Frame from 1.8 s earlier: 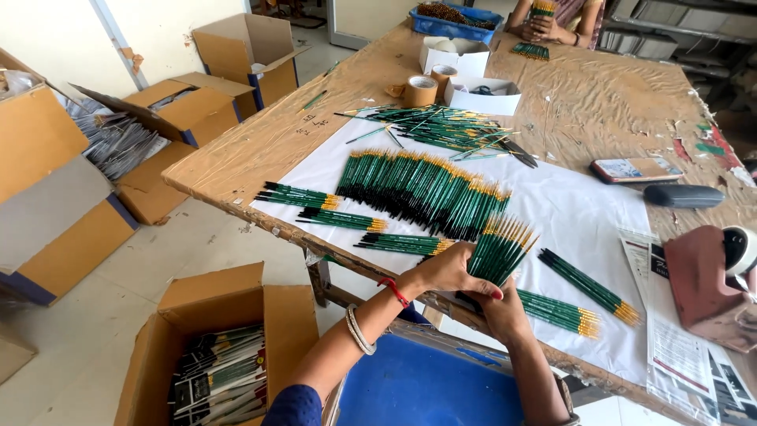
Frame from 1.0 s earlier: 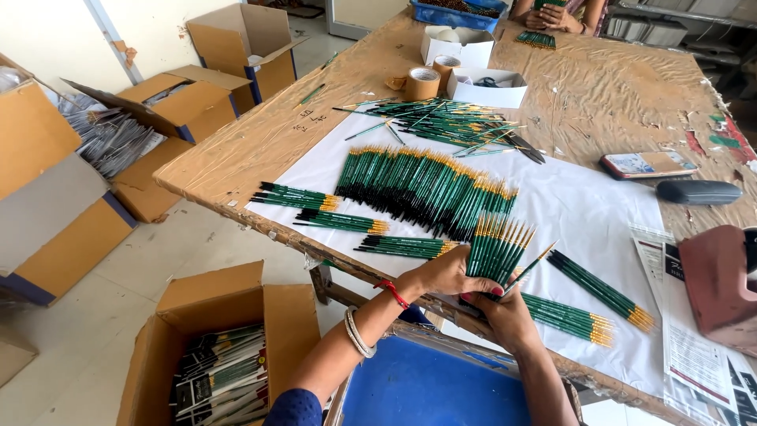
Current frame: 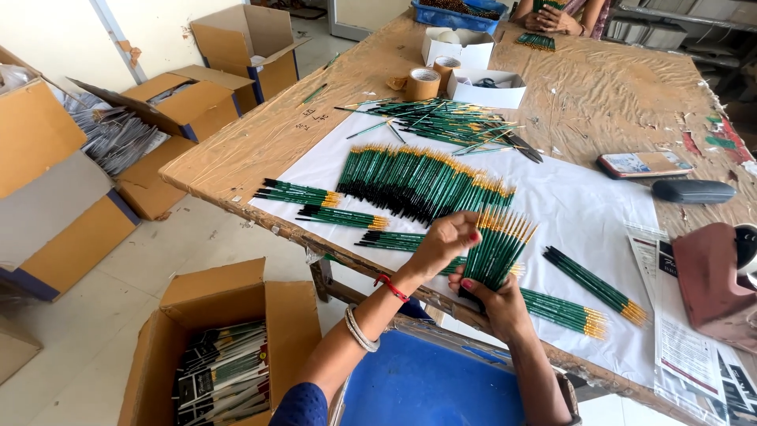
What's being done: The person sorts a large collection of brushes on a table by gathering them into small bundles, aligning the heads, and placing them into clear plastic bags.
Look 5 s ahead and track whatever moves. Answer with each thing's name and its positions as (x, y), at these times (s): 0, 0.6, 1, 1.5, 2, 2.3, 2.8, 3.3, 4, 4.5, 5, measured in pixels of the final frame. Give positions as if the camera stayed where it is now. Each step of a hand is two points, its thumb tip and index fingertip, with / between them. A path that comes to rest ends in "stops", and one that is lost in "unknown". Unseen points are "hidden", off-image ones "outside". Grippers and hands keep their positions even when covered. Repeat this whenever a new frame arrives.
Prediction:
large bundle of green paintbrushes: (496, 253) (492, 251) (494, 252) (492, 252) (494, 255) (494, 255) (476, 266) (492, 252) (484, 246) (483, 250) (488, 252)
few green paintbrushes: hidden hidden hidden hidden (456, 220) (413, 193) (407, 193) hidden hidden hidden hidden
left hand: (489, 250)/(494, 241) (484, 234)/(479, 226) (479, 230)/(475, 226) (480, 232)/(474, 231) (477, 214)/(469, 216) (407, 166)/(414, 175) (415, 188)/(425, 189) (469, 179)/(494, 195) (488, 274)/(501, 267) (482, 257)/(493, 228) (466, 222)/(470, 220)
right hand: (466, 282)/(459, 272) (463, 280)/(459, 268) (463, 282)/(459, 266) (462, 282)/(459, 266) (462, 283)/(458, 268) (462, 283)/(457, 268) (453, 283)/(443, 288) (466, 271)/(454, 267) (461, 279)/(453, 273) (457, 277)/(448, 270) (458, 274)/(448, 262)

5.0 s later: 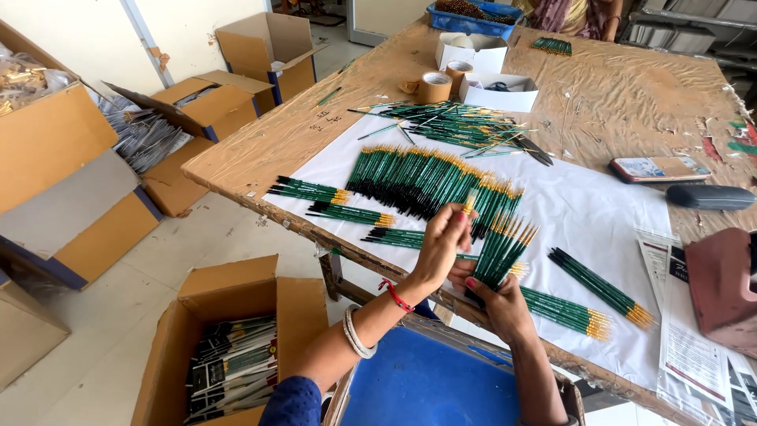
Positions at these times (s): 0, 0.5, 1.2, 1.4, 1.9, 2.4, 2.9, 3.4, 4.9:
large bundle of green paintbrushes: (499, 256) (504, 257) (500, 256) (481, 245) (448, 240) (445, 267) (446, 272) (442, 270) (725, 365)
small bundle of green paintbrushes: hidden hidden hidden hidden hidden (511, 225) (520, 227) (577, 207) (599, 244)
left hand: (477, 225)/(481, 223) (477, 217)/(485, 228) (508, 245)/(507, 241) (489, 225)/(494, 224) (472, 235)/(473, 251) (470, 261)/(458, 291) (471, 266)/(458, 296) (467, 264)/(454, 292) (613, 258)/(590, 237)
right hand: (468, 277)/(458, 265) (470, 278)/(462, 268) (468, 283)/(460, 277) (469, 283)/(464, 278) (472, 277)/(463, 254) (528, 217)/(547, 229) (516, 216)/(524, 219) (563, 202)/(562, 196) (670, 362)/(667, 341)

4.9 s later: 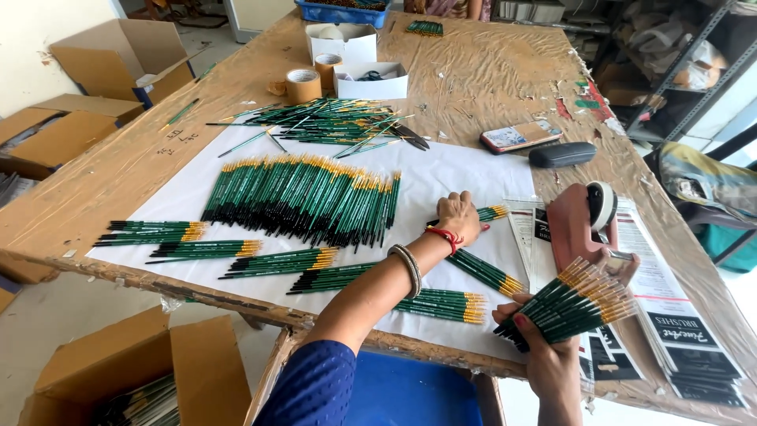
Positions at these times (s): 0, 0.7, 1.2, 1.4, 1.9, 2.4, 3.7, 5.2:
large bundle of green paintbrushes: (562, 310) (469, 282) (359, 251) (362, 251) (362, 251) (363, 252) (355, 254) (351, 271)
small bundle of green paintbrushes: (473, 217) (449, 213) stops
left hand: (484, 228)/(464, 212) (374, 269)/(390, 240) (359, 288)/(362, 275) (363, 293)/(364, 277) (363, 287)/(372, 275) (361, 288)/(364, 279) (352, 284)/(367, 270) (315, 137)/(328, 127)
right hand: (523, 318)/(520, 299) (437, 299)/(431, 285) (354, 289)/(349, 286) (354, 292)/(351, 285) (348, 288)/(348, 276) (350, 290)/(347, 280) (337, 294)/(334, 286) (324, 303)/(315, 302)

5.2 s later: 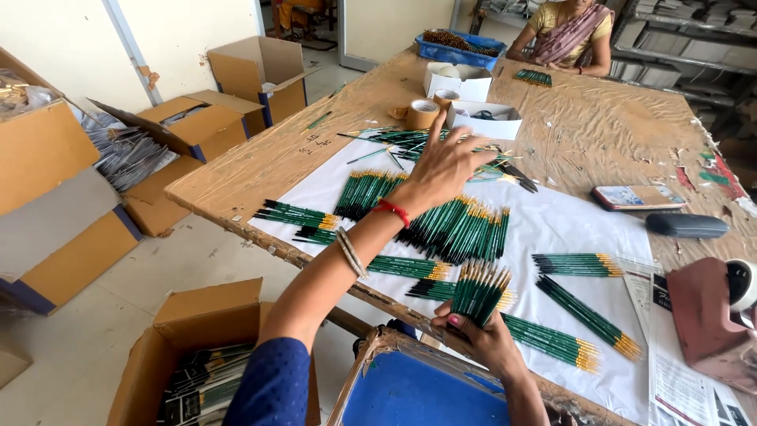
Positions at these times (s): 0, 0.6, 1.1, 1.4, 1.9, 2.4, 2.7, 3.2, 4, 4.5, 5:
large bundle of green paintbrushes: (478, 296) (482, 285) (481, 283) (484, 277) (485, 278) (484, 282) (486, 282) (481, 287) (477, 298) (488, 292) (491, 294)
pair of green paintbrushes: hidden hidden hidden hidden (461, 263) (459, 276) (461, 272) (452, 198) (472, 151) hidden hidden
left hand: (474, 173)/(487, 166) (504, 291)/(517, 272) (492, 262)/(501, 242) (465, 267)/(465, 263) (461, 257)/(465, 254) (478, 288)/(477, 283) (477, 289)/(476, 286) (464, 207)/(464, 211) (466, 145)/(485, 147) (471, 270)/(474, 271) (479, 266)/(477, 267)
right hand: (449, 318)/(438, 316) (454, 309)/(445, 300) (454, 310)/(446, 297) (455, 306)/(447, 294) (456, 307)/(449, 292) (454, 311)/(448, 300) (452, 313)/(446, 303) (452, 316)/(444, 299) (450, 320)/(439, 313) (459, 311)/(451, 299) (459, 313)/(450, 300)

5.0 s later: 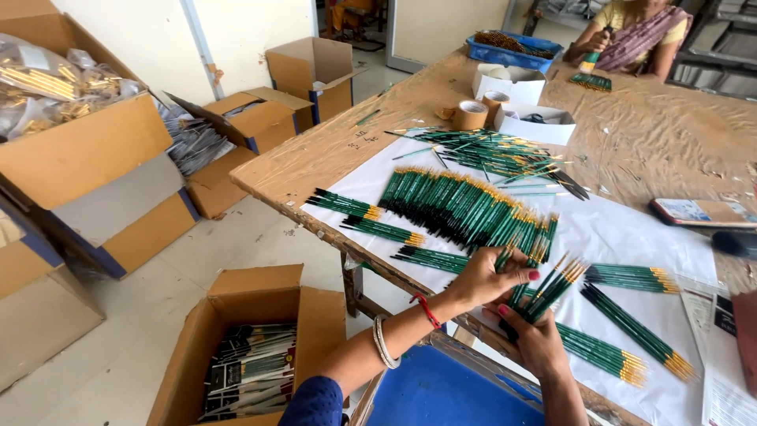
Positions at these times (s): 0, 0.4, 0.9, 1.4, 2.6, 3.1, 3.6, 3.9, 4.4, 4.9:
large bundle of green paintbrushes: (539, 292) (547, 301) (542, 298) (523, 290) (511, 404) (745, 393) outside outside outside outside
left hand: (530, 262)/(528, 263) (515, 253)/(516, 263) (502, 240)/(511, 252) (523, 255)/(529, 264) (527, 358)/(532, 385) unknown
right hand: (504, 308)/(495, 296) (504, 311)/(497, 293) (502, 309)/(493, 291) (499, 309)/(490, 295) outside/(501, 421) (754, 348)/(747, 374) outside outside outside outside

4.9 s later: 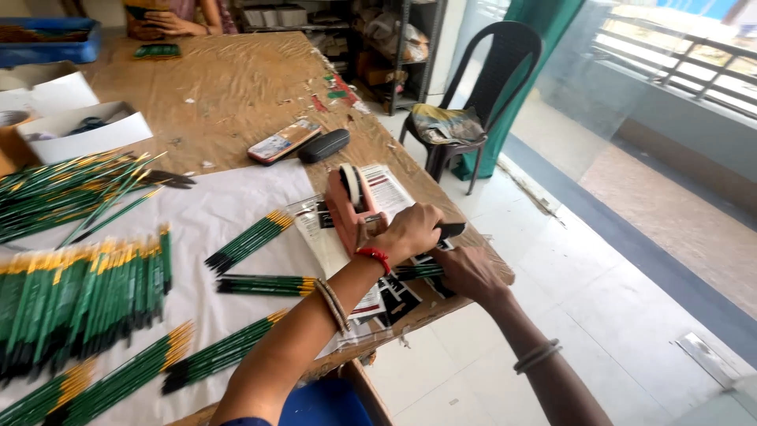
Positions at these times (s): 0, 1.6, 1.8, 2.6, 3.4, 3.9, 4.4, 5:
large bundle of green paintbrushes: (432, 271) hidden outside outside hidden hidden hidden hidden
bunch of printed clear plastic bags: (405, 213) hidden outside outside outside outside outside outside
right hand: (445, 271)/(438, 257) outside outside outside outside outside outside outside

